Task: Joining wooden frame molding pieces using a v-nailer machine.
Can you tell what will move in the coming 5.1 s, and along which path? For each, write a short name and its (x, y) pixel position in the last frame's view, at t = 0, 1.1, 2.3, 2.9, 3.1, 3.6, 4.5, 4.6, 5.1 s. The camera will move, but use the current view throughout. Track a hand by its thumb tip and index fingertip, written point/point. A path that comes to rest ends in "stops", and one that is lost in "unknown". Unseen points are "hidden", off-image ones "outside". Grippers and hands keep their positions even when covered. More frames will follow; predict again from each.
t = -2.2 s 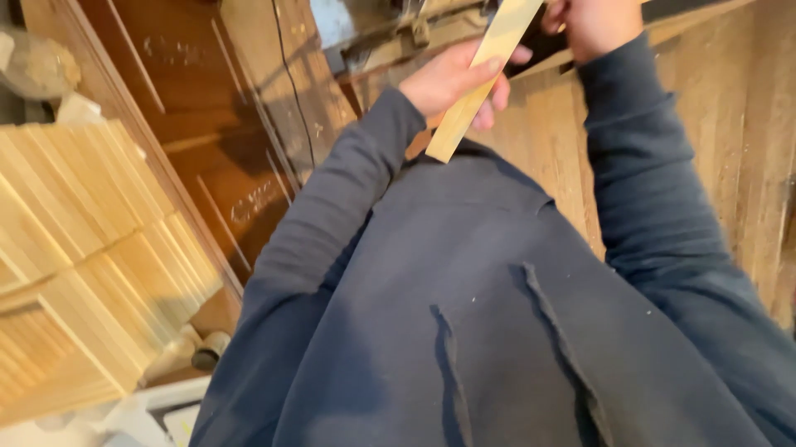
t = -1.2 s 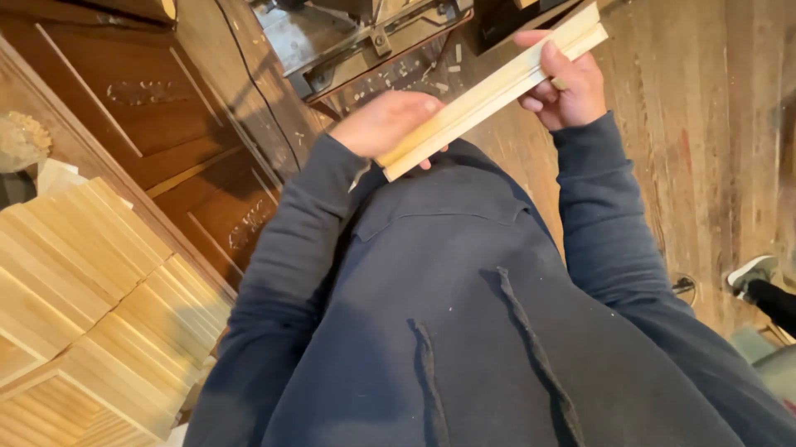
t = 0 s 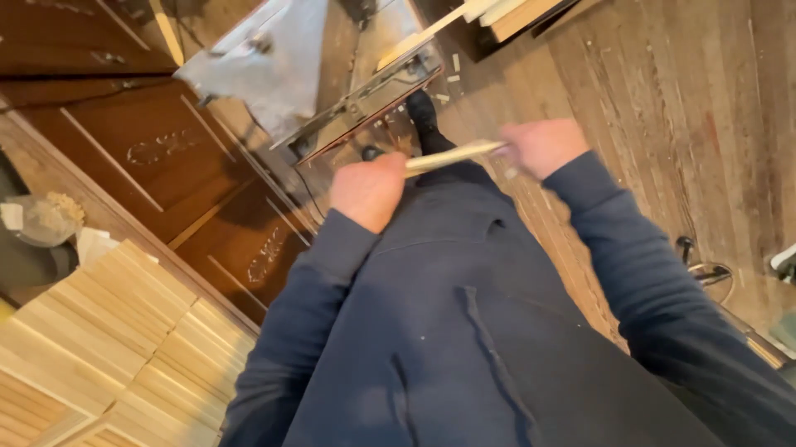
short wooden molding piece: (448, 156) (564, 119) outside outside outside outside outside outside outside
long wooden molding strip: (435, 27) (435, 27) outside outside outside outside outside outside outside
left hand: (395, 173)/(394, 174) (484, 135)/(482, 121) (451, 32)/(444, 29) (441, 40)/(435, 34) (442, 40)/(438, 34) (442, 37)/(437, 32) (440, 32)/(435, 23) (438, 34)/(433, 24) (441, 45)/(431, 34)
right hand: (501, 153)/(512, 145) (559, 17)/(553, 33) outside outside outside outside outside outside outside

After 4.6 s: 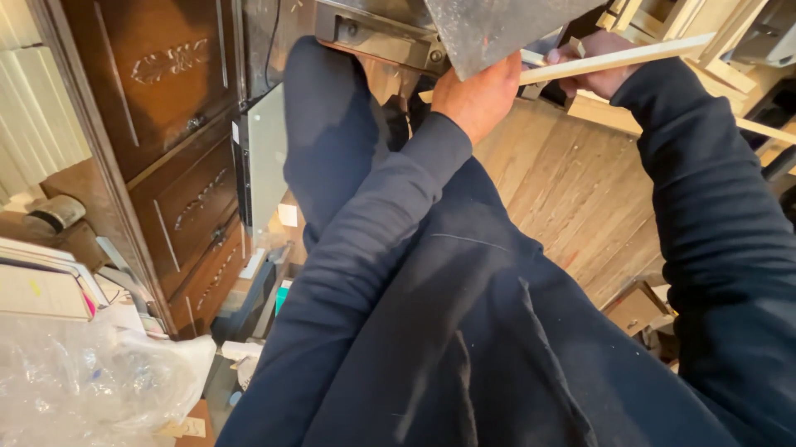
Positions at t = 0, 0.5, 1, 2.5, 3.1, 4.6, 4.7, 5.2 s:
long wooden molding strip: (749, 125) (741, 129) (746, 128) (746, 131) (771, 131) (755, 132) stops
left hand: (513, 66)/(516, 53) (503, 76)/(505, 58) (510, 74)/(506, 65) (509, 73)/(506, 58) (513, 70)/(509, 59) (510, 76)/(505, 64) stops

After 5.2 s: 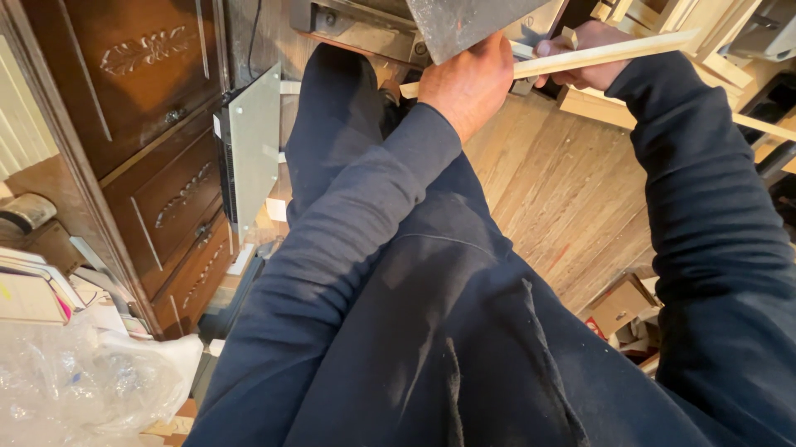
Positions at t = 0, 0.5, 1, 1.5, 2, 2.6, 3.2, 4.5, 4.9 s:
short wooden molding piece: (551, 63) (550, 61) (548, 58) (550, 60) (553, 57) (490, 160) outside (392, 109) outside
long wooden molding strip: (743, 120) (741, 119) (742, 112) (737, 117) (740, 120) (674, 207) (594, 293) (585, 214) (603, 152)
small wooden block: (570, 37) (569, 35) (567, 32) hidden hidden (550, 162) (498, 155) (437, 176) (514, 140)
left hand: (496, 64)/(490, 54) (494, 62)/(489, 46) (491, 57)/(488, 43) (492, 58)/(485, 47) (495, 48)/(493, 32) (450, 131)/(453, 126) (199, 107)/(194, 94) (330, 143)/(326, 139) outside
right hand: (543, 57)/(543, 77) (549, 61)/(545, 73) (542, 56)/(543, 74) (545, 58)/(539, 70) (556, 63)/(550, 71) (547, 163)/(535, 156) (471, 153)/(459, 174) (444, 174)/(438, 163) (525, 132)/(510, 106)

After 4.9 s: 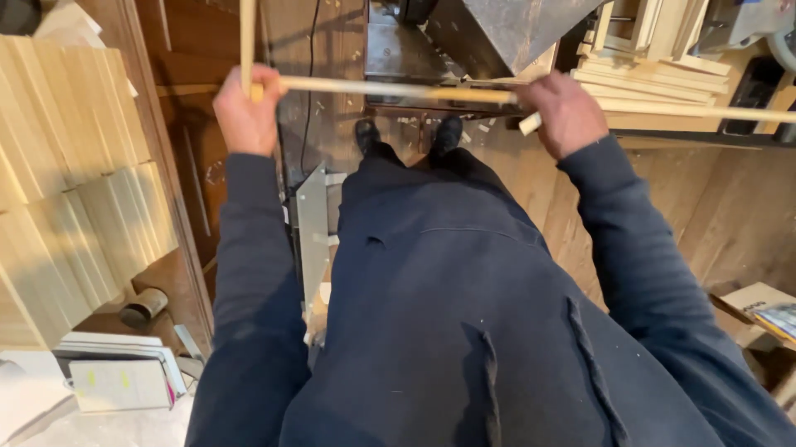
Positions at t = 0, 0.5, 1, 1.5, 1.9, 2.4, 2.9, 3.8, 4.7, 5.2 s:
short wooden molding piece: (247, 37) (193, 35) (299, 79) (291, 79) (358, 42) (281, 50) hidden hidden hidden hidden
long wooden molding strip: (609, 106) (472, 63) (473, 68) (473, 60) (472, 60) (471, 51) (497, 53) (391, 57) (381, 56) (383, 56)
small wooden block: (530, 123) (521, 86) (526, 82) (532, 76) (528, 74) (527, 65) (437, 106) (416, 81) (414, 76) (420, 74)
left hand: (281, 84)/(274, 79) (253, 58)/(250, 53) (325, 119)/(337, 113) (290, 88)/(324, 94) (319, 66)/(314, 62) (347, 53)/(356, 47) (344, 49)/(351, 45) (293, 57)/(287, 44) (267, 54)/(267, 44) (271, 53)/(269, 47)
right hand: (538, 114)/(518, 97) (534, 87)/(522, 62) (532, 84)/(520, 48) (531, 75)/(529, 48) (528, 71)/(528, 45) (529, 68)/(524, 57) (440, 90)/(436, 60) (421, 67)/(412, 65) (425, 73)/(411, 60) (428, 71)/(414, 61)

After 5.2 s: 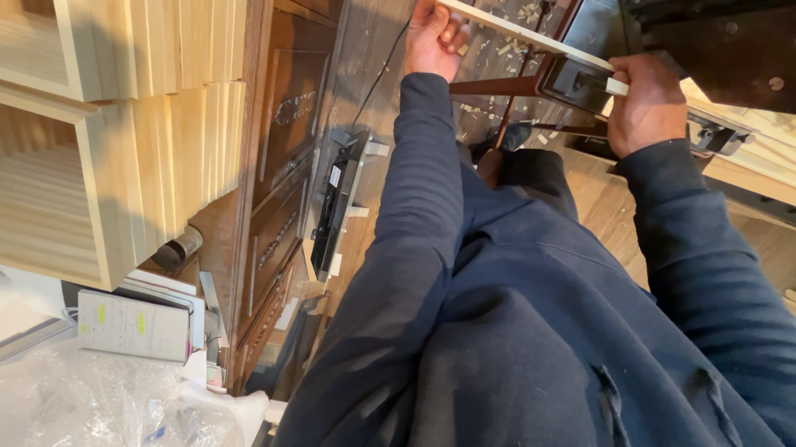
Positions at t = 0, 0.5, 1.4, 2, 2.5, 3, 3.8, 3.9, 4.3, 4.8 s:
long wooden molding strip: (578, 55) (601, 59) (632, 57) (632, 51) (629, 57) (632, 57) (621, 66) stops
small wooden block: (617, 87) (621, 88) (635, 85) (628, 96) (623, 97) (620, 98) (664, 132) hidden hidden hidden
left hand: (436, 11)/(435, 4) (455, 98)/(459, 93) (630, 43)/(639, 37) (612, 27)/(624, 27) (593, 31)/(608, 32) (591, 29)/(594, 32) (599, 53)/(603, 46) stops
right hand: (629, 87)/(617, 72) (640, 96)/(637, 57) (646, 86)/(646, 66) (638, 87)/(651, 38) (628, 90)/(644, 40) (629, 94)/(641, 41) (668, 119)/(690, 80) (721, 110)/(734, 84) (704, 104)/(724, 85) (693, 110)/(712, 90)

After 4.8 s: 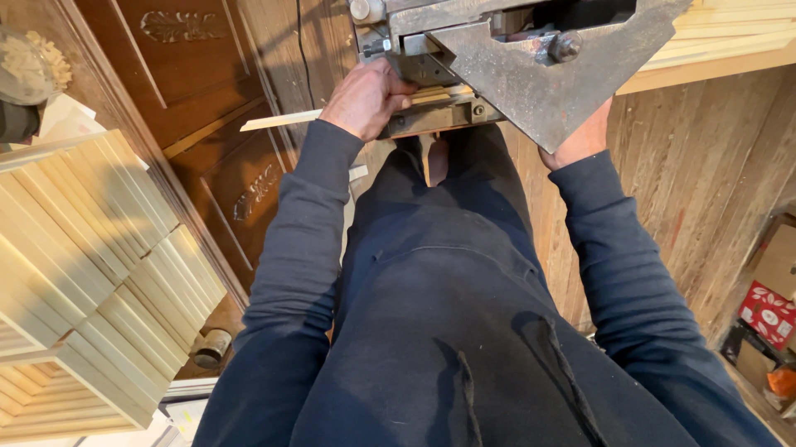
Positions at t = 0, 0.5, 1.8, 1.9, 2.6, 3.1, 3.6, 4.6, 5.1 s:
right hand: (528, 104)/(540, 76) (534, 100)/(541, 69) (548, 92)/(547, 64) (549, 91)/(546, 65) (591, 59)/(592, 47) (547, 80)/(550, 59) (531, 83)/(539, 61) (523, 93)/(525, 65) (522, 97)/(523, 75)

